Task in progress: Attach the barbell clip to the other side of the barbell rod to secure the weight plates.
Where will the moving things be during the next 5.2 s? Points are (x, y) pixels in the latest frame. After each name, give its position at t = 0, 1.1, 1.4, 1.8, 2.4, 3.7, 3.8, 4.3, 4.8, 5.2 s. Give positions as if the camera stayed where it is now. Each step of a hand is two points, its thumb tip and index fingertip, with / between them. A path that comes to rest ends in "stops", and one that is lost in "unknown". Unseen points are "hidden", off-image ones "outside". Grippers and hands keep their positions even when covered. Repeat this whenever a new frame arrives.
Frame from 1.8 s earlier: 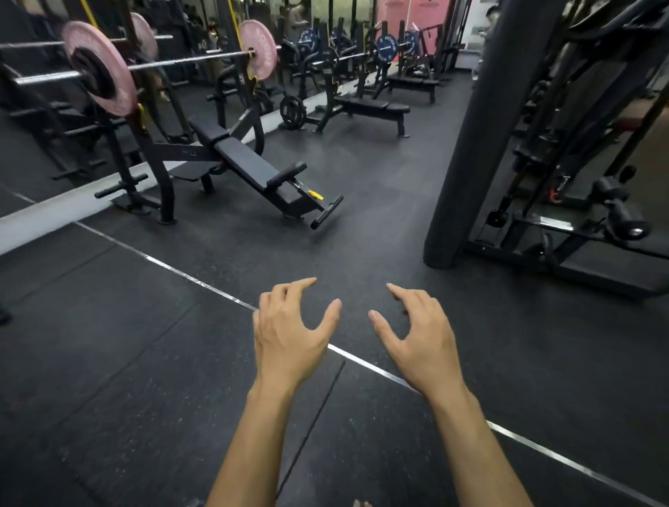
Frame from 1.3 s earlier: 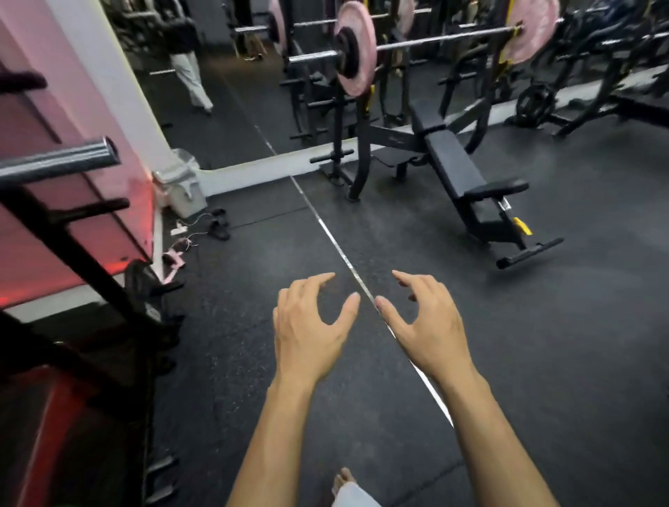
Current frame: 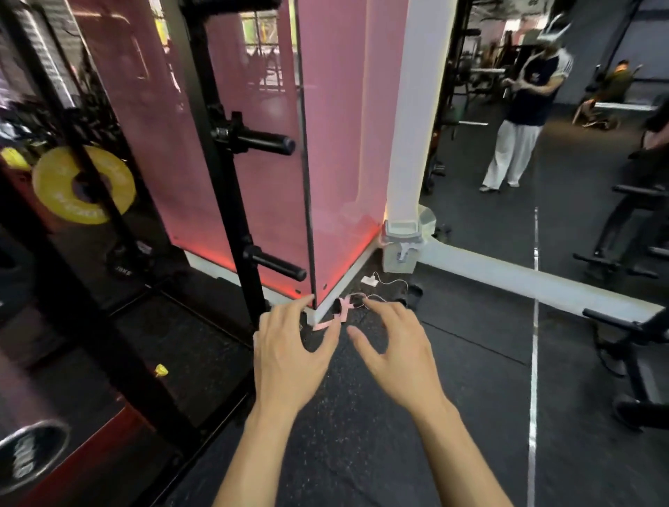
black barbell clip: (229, 134) (229, 134) (229, 134) (231, 134) (249, 142) (252, 248) (236, 262) (53, 455) (22, 466) outside
left hand: (336, 314)/(314, 288) (282, 184)/(258, 174) (252, 162)/(223, 140) (241, 155)/(216, 122) (259, 162)/(236, 131) (276, 274)/(228, 236) (260, 298)/(203, 260) (117, 497)/outside (85, 489)/outside (41, 446)/outside
right hand: (350, 320)/(361, 292) (302, 184)/(303, 173) (278, 164)/(274, 146) (251, 151)/(247, 125) (264, 153)/(259, 124) (279, 266)/(254, 212) (263, 287)/(234, 229) (121, 472)/(39, 396) (90, 474)/(9, 399) (47, 427)/outside

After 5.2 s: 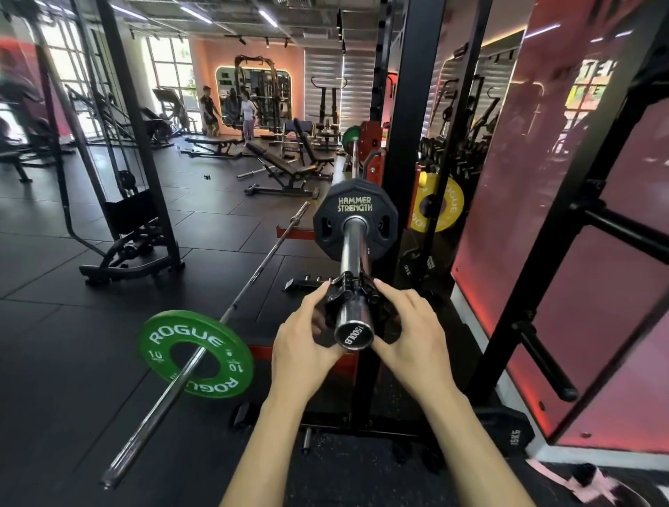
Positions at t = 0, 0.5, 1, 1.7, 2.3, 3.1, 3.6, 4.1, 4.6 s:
black barbell clip: (353, 302) (355, 241) (355, 228) (355, 230) (358, 225) (358, 225) (358, 225) (357, 227) (350, 227)
left hand: (356, 337)/(331, 279) (349, 271)/(338, 231) (350, 254)/(338, 219) (352, 253)/(337, 213) (349, 245)/(358, 200) (344, 239)/(367, 202) (346, 244)/(353, 210) (349, 252)/(350, 210) (343, 292)/(332, 245)
right hand: (364, 331)/(376, 277) (361, 268)/(372, 229) (363, 254)/(372, 218) (365, 253)/(377, 222) (359, 245)/(370, 215) (360, 240)/(375, 208) (357, 240)/(374, 215) (360, 246)/(371, 216) (374, 281)/(390, 245)

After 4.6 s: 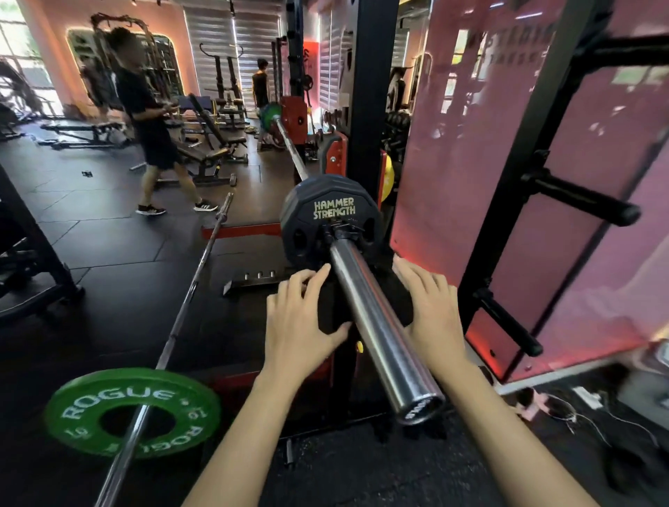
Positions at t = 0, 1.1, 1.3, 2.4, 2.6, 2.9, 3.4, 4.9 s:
left hand: (349, 324)/(324, 268) outside outside outside outside outside outside (52, 136)/(48, 127)
right hand: (402, 314)/(400, 259) outside outside outside outside outside outside (55, 132)/(68, 125)

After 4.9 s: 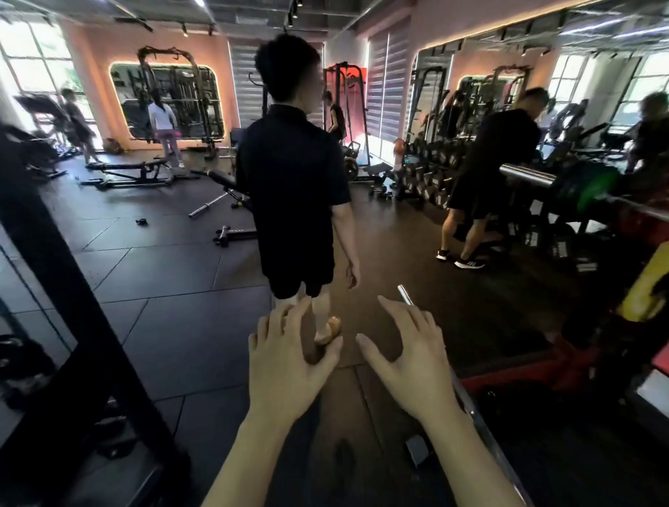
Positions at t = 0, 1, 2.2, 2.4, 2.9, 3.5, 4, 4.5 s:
left hand: (338, 340)/(309, 300) (341, 196)/(334, 186) (457, 171)/(464, 161) (482, 166)/(490, 155) (512, 174)/(532, 168) (550, 177)/(578, 170) (564, 180)/(584, 174) (559, 185)/(584, 174)
right hand: (362, 337)/(379, 299) (349, 199)/(362, 189) (457, 163)/(471, 159) (482, 157)/(495, 154) (502, 156)/(511, 152) (543, 182)/(557, 166) (560, 185)/(570, 173) (558, 187)/(569, 171)

